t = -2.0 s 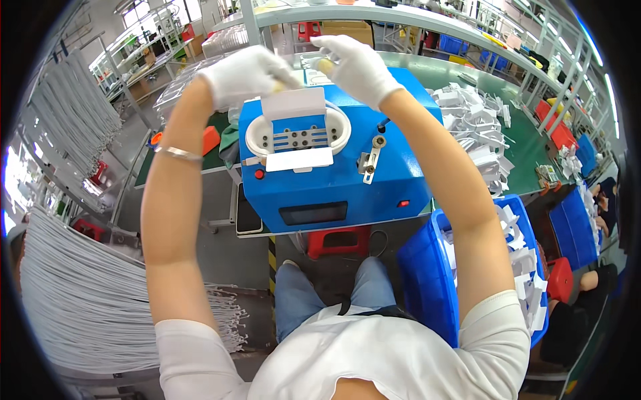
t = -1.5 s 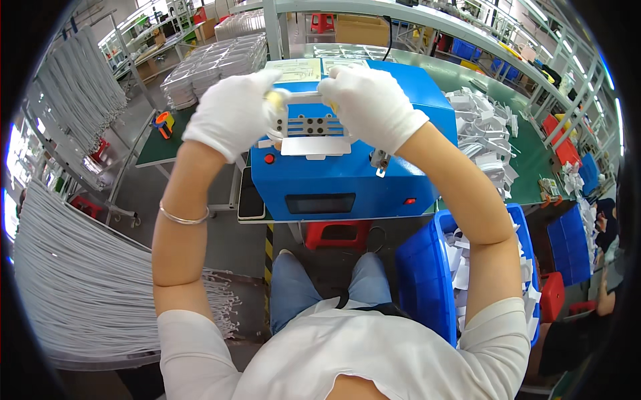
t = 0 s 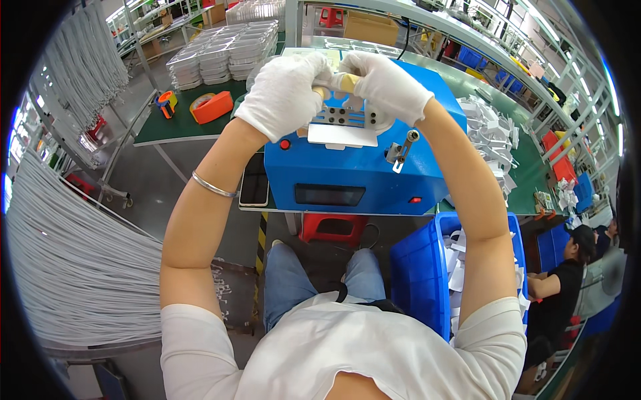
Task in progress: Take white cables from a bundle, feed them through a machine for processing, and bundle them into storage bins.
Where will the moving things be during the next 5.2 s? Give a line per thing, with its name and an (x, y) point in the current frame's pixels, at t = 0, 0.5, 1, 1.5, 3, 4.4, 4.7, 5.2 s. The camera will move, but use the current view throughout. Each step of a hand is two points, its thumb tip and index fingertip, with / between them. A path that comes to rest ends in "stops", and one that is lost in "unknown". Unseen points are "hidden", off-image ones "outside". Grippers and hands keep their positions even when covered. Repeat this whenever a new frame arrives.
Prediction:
white cable coiled on a white card holder: (340, 112) (337, 114) (358, 81) (487, 175) hidden hidden hidden hidden
white cable: hidden hidden hidden hidden hidden (77, 174) (214, 140) (310, 185)
left hand: (319, 90)/(321, 80) (285, 118)/(282, 93) (342, 197)/(323, 123) (297, 212)/(298, 182) (310, 80)/(302, 71) (92, 173)/(89, 175) (230, 162)/(246, 165) (382, 265)/(392, 214)
right hand: (338, 84)/(339, 83) (352, 101)/(348, 88) (418, 69)/(408, 63) (497, 160)/(496, 159) (393, 110)/(398, 95) (403, 94)/(395, 78) (325, 143)/(310, 110) (424, 203)/(414, 203)

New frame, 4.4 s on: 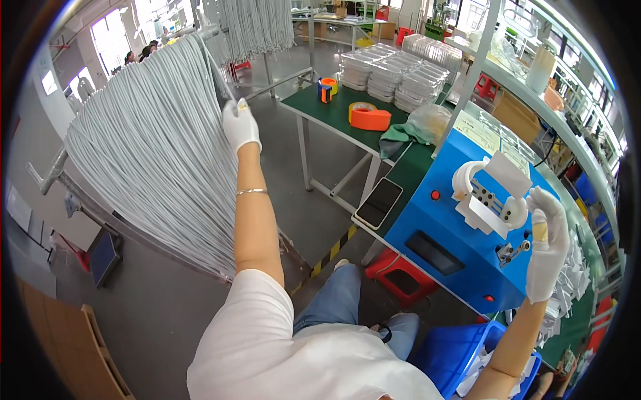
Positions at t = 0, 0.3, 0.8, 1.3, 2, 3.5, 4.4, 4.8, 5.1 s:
white cable: (228, 92) (385, 154) (434, 239) (440, 295) (483, 244) (539, 247) (536, 259) (529, 260) (525, 254)
left hand: (244, 101)/(239, 101) (389, 181)/(398, 192) (445, 332)/(474, 298) (330, 172)/(344, 207) (434, 188)/(435, 190) (402, 219)/(399, 200) (401, 332)/(414, 325) (397, 336)/(408, 331) (399, 337)/(407, 331)
right hand: (539, 210)/(539, 194) (480, 218)/(484, 187) (503, 302)/(494, 298) (544, 347)/(544, 336) (529, 320)/(530, 318) (562, 271)/(560, 271) (548, 310)/(544, 313) (543, 304)/(538, 307) (541, 292)/(534, 297)

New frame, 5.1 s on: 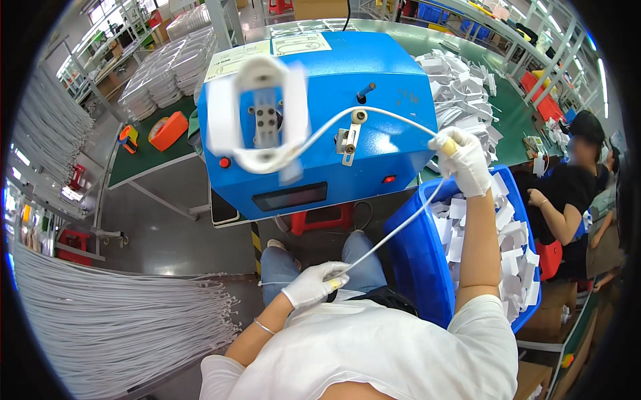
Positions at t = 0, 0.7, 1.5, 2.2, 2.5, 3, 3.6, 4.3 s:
white cable: (386, 114) (300, 131) (261, 109) (273, 99) (268, 104) (268, 105) (270, 105) (246, 112)
left hand: (344, 281)/(349, 267) (346, 252)/(361, 223) (204, 99)/(214, 87) (242, 95)/(243, 84) (238, 85)/(235, 59) (245, 99)/(240, 77) (245, 100)/(248, 84) (251, 157)/(268, 155)
right hand: (438, 135)/(435, 143) (392, 116)/(393, 126) (291, 63)/(279, 55) (289, 80)/(276, 64) (258, 69)/(260, 69) (271, 79)/(260, 75) (264, 76)/(265, 72) (280, 90)/(273, 87)

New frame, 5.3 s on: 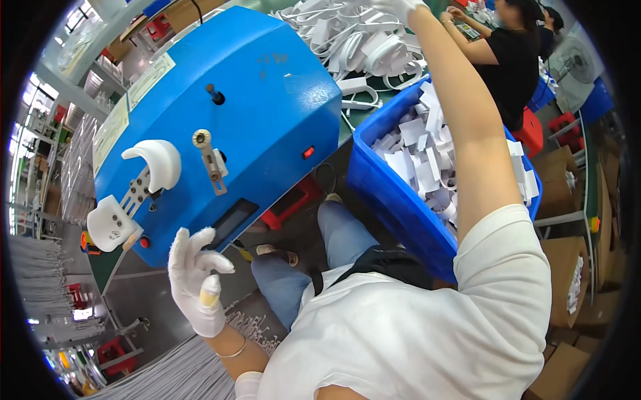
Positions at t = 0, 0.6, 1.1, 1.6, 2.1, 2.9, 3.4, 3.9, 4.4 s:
white card cable holder: hidden (425, 80) (254, 225) (122, 199) (130, 186) (123, 199) stops
white cable: hidden hidden hidden hidden hidden (96, 377) (149, 305) (219, 285) (235, 311)
left hand: (216, 279)/(181, 230) (218, 269)/(203, 233) (194, 213)/(181, 193) (90, 214)/(87, 206) (159, 222)/(168, 213) (101, 368)/(103, 376) (251, 267)/(252, 259) (171, 348)/(181, 351) (157, 341)/(179, 336)
right hand: (370, 3)/outside (443, 73)/(432, 65) (229, 132)/(212, 126) (146, 144)/(143, 122) (123, 141)/(125, 128) (200, 165)/(183, 156) (178, 337)/(153, 293) (356, 119)/(320, 148) (359, 134)/(348, 108)

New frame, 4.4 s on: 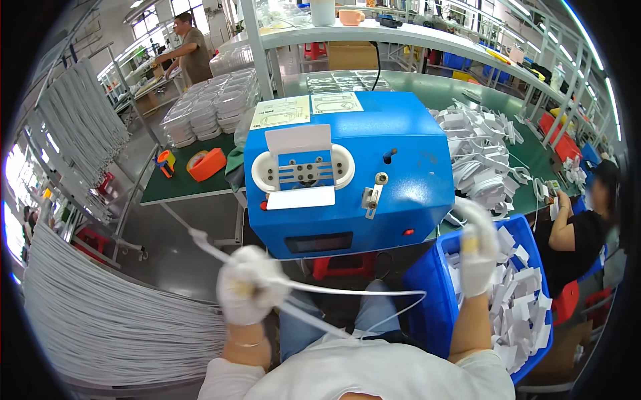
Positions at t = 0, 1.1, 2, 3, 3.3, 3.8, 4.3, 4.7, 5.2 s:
white cable: (330, 291) (356, 200) (398, 161) (415, 168) (409, 167) (395, 166) (372, 170) (346, 173) (304, 159)
left hand: (241, 271)/(259, 281) (260, 182)/(260, 181) (204, 224)/(196, 208) (369, 320)/(379, 301) (377, 322)/(388, 303) (383, 328)/(392, 312) (383, 307)/(394, 291) (285, 191)/(298, 178) (273, 130)/(288, 123)
right hand: (457, 233)/(458, 214) (426, 215)/(432, 215) (434, 153)/(436, 154) (473, 187)/(474, 193) (462, 186)/(462, 191) (440, 189)/(439, 195) (429, 180)/(425, 189) (398, 125)/(401, 123) (324, 104)/(315, 93)

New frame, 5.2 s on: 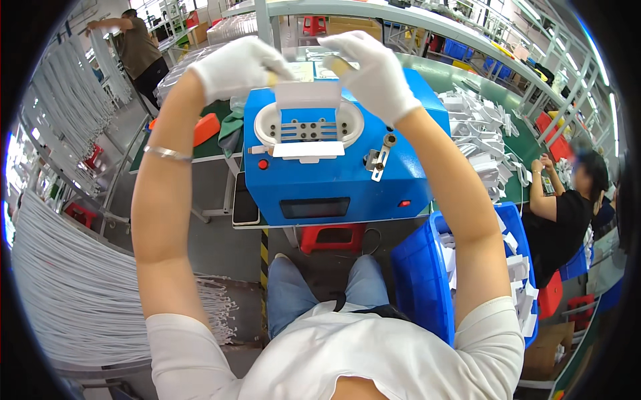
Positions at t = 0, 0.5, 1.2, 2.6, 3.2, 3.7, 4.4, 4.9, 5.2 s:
white card cable holder: (309, 122) (306, 129) (309, 128) (304, 132) (385, 57) hidden hidden hidden hidden
white cable: (309, 118) (307, 120) (312, 117) (293, 120) (394, 68) hidden hidden hidden hidden
blue plastic bin of white card holders: (469, 275) (469, 275) (469, 275) (469, 275) (469, 275) (466, 283) (467, 294) stops
left hand: (278, 87)/(295, 81) (281, 103)/(281, 90) (289, 110)/(290, 88) (293, 164)/(305, 153) (315, 254)/(309, 177) (286, 288)/(283, 273) (309, 303)/(308, 286) (304, 297)/(302, 280) (304, 299)/(302, 282)
right hand: (333, 65)/(325, 54) (337, 103)/(330, 94) (316, 97)/(312, 91) (322, 113)/(315, 109) (410, 76)/(404, 66) (443, 203)/(448, 193) (432, 241)/(438, 235) stops

